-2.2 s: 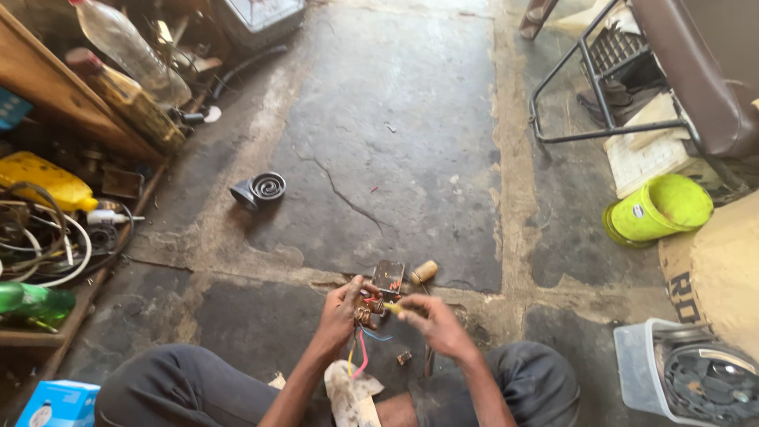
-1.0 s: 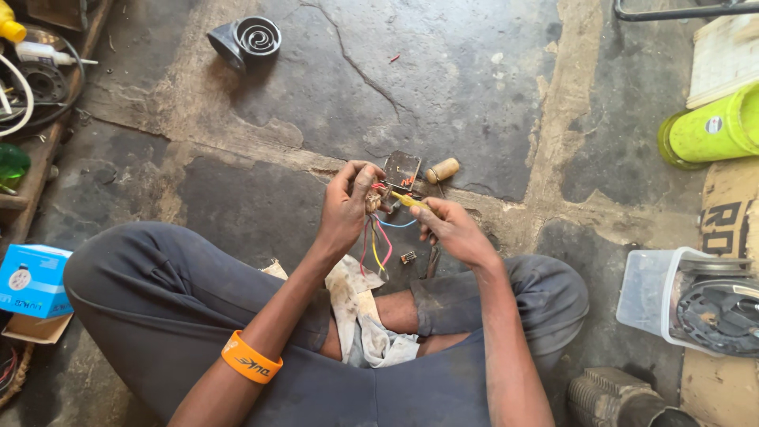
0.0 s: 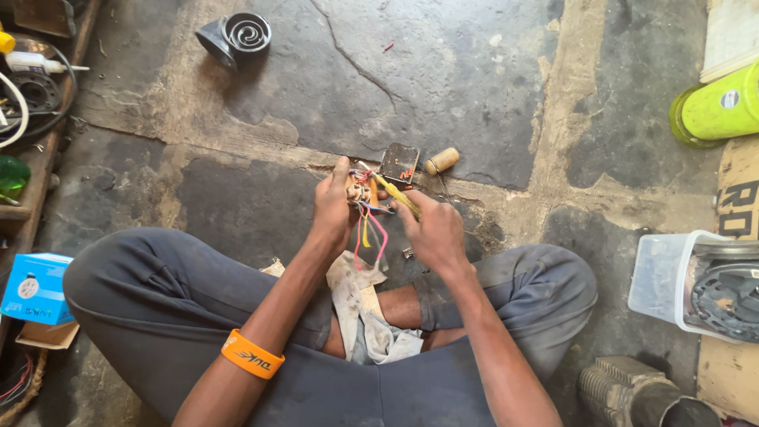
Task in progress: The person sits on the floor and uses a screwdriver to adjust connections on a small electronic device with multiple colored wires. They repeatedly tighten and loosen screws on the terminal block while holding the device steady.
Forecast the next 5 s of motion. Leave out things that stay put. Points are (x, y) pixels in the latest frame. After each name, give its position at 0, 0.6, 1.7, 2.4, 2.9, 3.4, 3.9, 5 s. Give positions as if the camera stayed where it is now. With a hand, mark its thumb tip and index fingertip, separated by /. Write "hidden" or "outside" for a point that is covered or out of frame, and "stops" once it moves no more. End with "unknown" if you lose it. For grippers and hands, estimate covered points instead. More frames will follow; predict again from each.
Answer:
yellow screwdriver: (395, 193) (422, 200) (424, 178) (364, 183) (361, 182) (380, 201) (387, 201) (414, 197)
small circuit board with colored wires: (363, 190) (387, 229) (397, 238) (347, 180) (340, 169) (356, 170) (366, 192) (379, 201)
left hand: (342, 157)/(370, 172) (391, 192)/(401, 215) (410, 209)/(407, 217) (315, 146)/(348, 154) (310, 142)/(343, 142) (331, 136)/(370, 150) (355, 152)/(385, 180) (370, 158)/(401, 189)
right hand: (397, 204)/(401, 199) (433, 177)/(433, 181) (420, 168)/(420, 152) (384, 195)/(378, 180) (386, 204)/(377, 183) (376, 203)/(377, 196) (397, 195)/(406, 209) (428, 174)/(429, 195)

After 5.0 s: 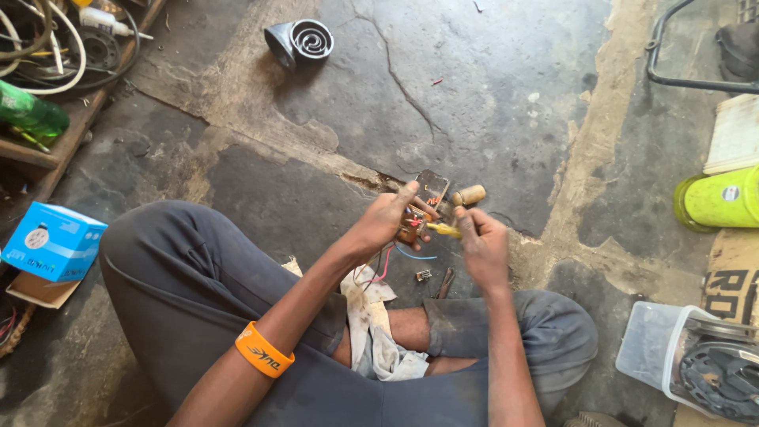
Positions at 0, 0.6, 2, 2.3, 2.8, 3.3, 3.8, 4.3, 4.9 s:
yellow screwdriver: (442, 229) (450, 216) (401, 208) (447, 216) (404, 242) (393, 243) (397, 238) (399, 224) (415, 223)
small circuit board with colored wires: (412, 227) hidden (382, 188) (416, 240) (394, 226) (391, 218) (388, 206) (386, 194) (396, 209)
left hand: (413, 184)/(433, 219) (428, 219)/(423, 246) (365, 153)/(391, 172) (424, 206)/(419, 241) (398, 181)/(411, 212) (377, 180)/(405, 202) (372, 168)/(399, 189) (368, 163)/(398, 179) (382, 167)/(410, 192)
right hand: (461, 210)/(456, 229) (461, 213)/(464, 190) (413, 224)/(411, 210) (457, 207)/(460, 194) (412, 259)/(404, 252) (406, 275)/(389, 275) (408, 280)/(389, 269) (403, 241)/(401, 214) (424, 227)/(412, 222)

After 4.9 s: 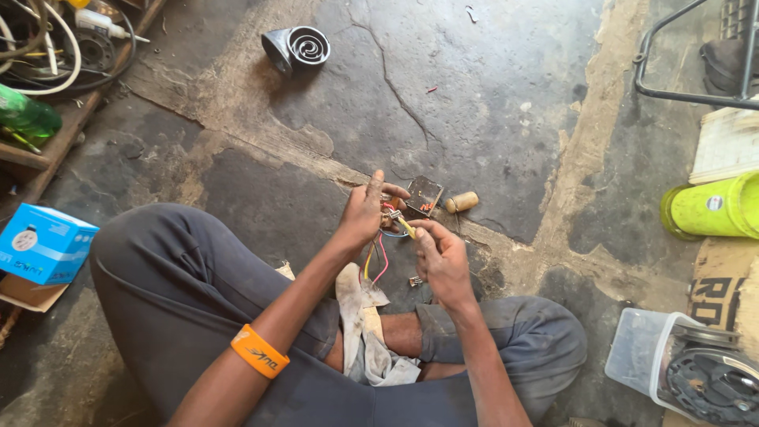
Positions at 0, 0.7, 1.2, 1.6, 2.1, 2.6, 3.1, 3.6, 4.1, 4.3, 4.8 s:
yellow screwdriver: (409, 229) (430, 231) (417, 225) (408, 222) (419, 223) (449, 228) (442, 235) (449, 241) (418, 229) (399, 228) (409, 231)
small circuit board with colored wires: (390, 215) (400, 230) (397, 217) (396, 207) (399, 215) (408, 226) (408, 229) hidden hidden hidden hidden
left hand: (377, 173)/(405, 198) (397, 180)/(421, 217) (392, 180)/(413, 201) (386, 178)/(408, 190) (385, 177)/(416, 196) (403, 183)/(429, 214) (408, 191)/(428, 221) (428, 254)/(420, 258) (396, 204)/(400, 210) (374, 182)/(384, 191) (404, 202)/(399, 207)
right hand: (418, 233)/(406, 228) (441, 235)/(439, 229) (424, 229)/(413, 229) (418, 225)/(405, 237) (425, 230)/(415, 230) (440, 232)/(439, 219) (435, 237)/(434, 232) (448, 211)/(449, 212) (424, 237)/(419, 226) (402, 252)/(399, 241) (413, 234)/(401, 226)

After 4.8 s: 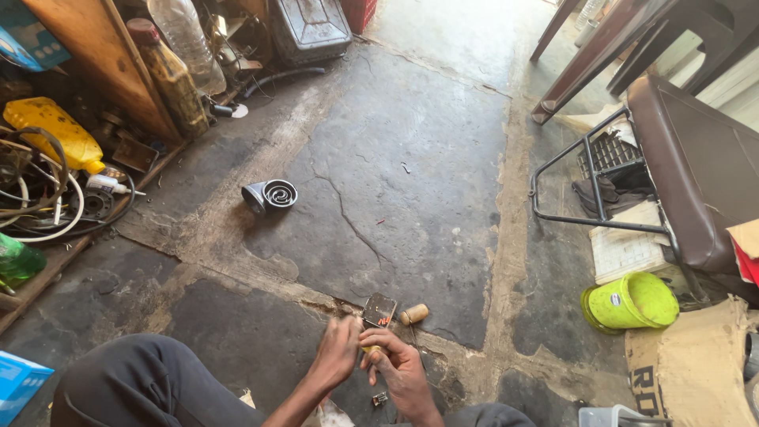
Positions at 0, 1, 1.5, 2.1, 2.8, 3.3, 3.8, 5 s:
yellow screwdriver: (369, 350) (351, 353) (359, 345) (366, 353) (374, 344) (389, 350) (393, 372) (397, 361)
small circuit board with colored wires: hidden hidden (357, 328) (358, 332) (359, 336) (363, 354) (359, 386) (377, 377)
left hand: (363, 322)/(359, 327) (341, 297)/(354, 304) (347, 305)/(360, 312) (350, 307)/(357, 311) (346, 297)/(375, 322) (356, 301)/(383, 337) (375, 325)/(377, 396) (384, 334)/(391, 380)
right hand: (372, 353)/(361, 345) (354, 368)/(355, 357) (358, 349)/(349, 356) (358, 353)/(356, 349) (391, 336)/(375, 351) (407, 327)/(396, 350) (412, 334)/(405, 362) (413, 330)/(402, 338)

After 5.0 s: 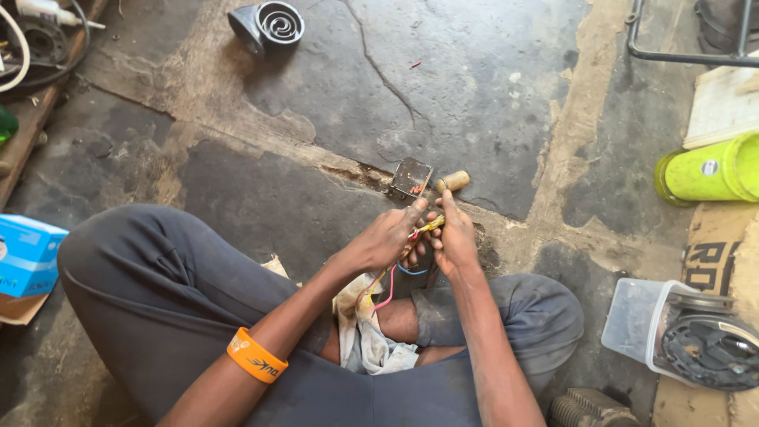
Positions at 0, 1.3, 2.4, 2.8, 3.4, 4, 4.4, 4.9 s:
yellow screwdriver: (431, 225) (414, 233) (382, 218) (370, 241) (390, 229) (396, 217) (401, 212) (412, 209)
small circuit board with colored wires: (412, 243) hidden hidden (371, 199) (378, 196) (375, 192) (377, 191) (383, 199)
left hand: (420, 201)/(425, 246) (419, 245)/(396, 271) (389, 182)/(402, 197) (347, 158)/(385, 186) (357, 156)/(384, 178) (361, 156)/(384, 172) (362, 155)/(388, 174) (369, 156)/(394, 181)
right hand: (450, 195)/(437, 202) (408, 209)/(408, 225) (378, 224)/(373, 207) (350, 257)/(359, 238) (376, 235)/(378, 230) (402, 218)/(389, 194) (413, 211)/(403, 198) (429, 199)/(413, 202)

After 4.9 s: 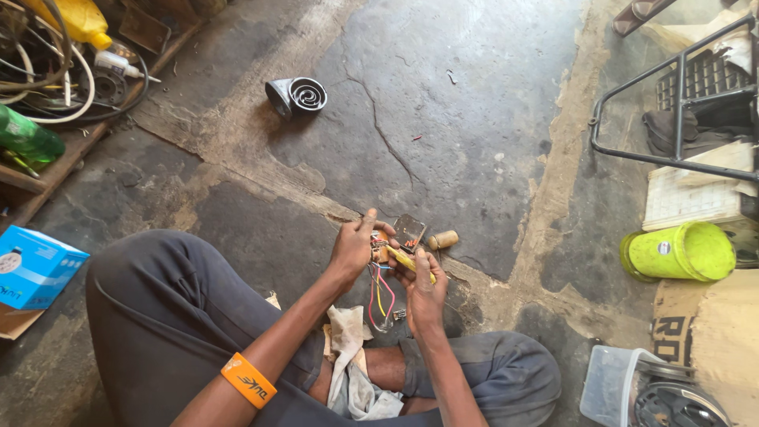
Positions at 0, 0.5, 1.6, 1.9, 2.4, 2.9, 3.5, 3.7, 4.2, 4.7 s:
yellow screwdriver: (406, 261) (409, 264) (420, 272) (400, 284) (399, 262) (412, 266) (400, 257) (417, 262) (421, 279) (418, 277)
small circuit board with colored wires: (381, 249) (386, 259) hidden hidden (363, 238) (374, 239) (374, 237) (387, 251) (391, 296) (380, 272)
left hand: (372, 210)/(392, 234) (382, 213)/(399, 247) (401, 245)/(387, 281) (387, 231)/(380, 260) (339, 195)/(376, 219) (353, 198)/(389, 222) (355, 201)/(388, 218) (376, 209)/(405, 236) (411, 254)/(405, 296) (404, 268)/(400, 266)
right hand: (422, 253)/(407, 254) (425, 259)/(416, 245) (421, 255)/(408, 247) (389, 268)/(380, 261) (406, 262)/(392, 249) (422, 264)/(407, 256) (412, 259)/(400, 250) (454, 251)/(422, 259) (437, 251)/(428, 275) (418, 256)/(406, 272)

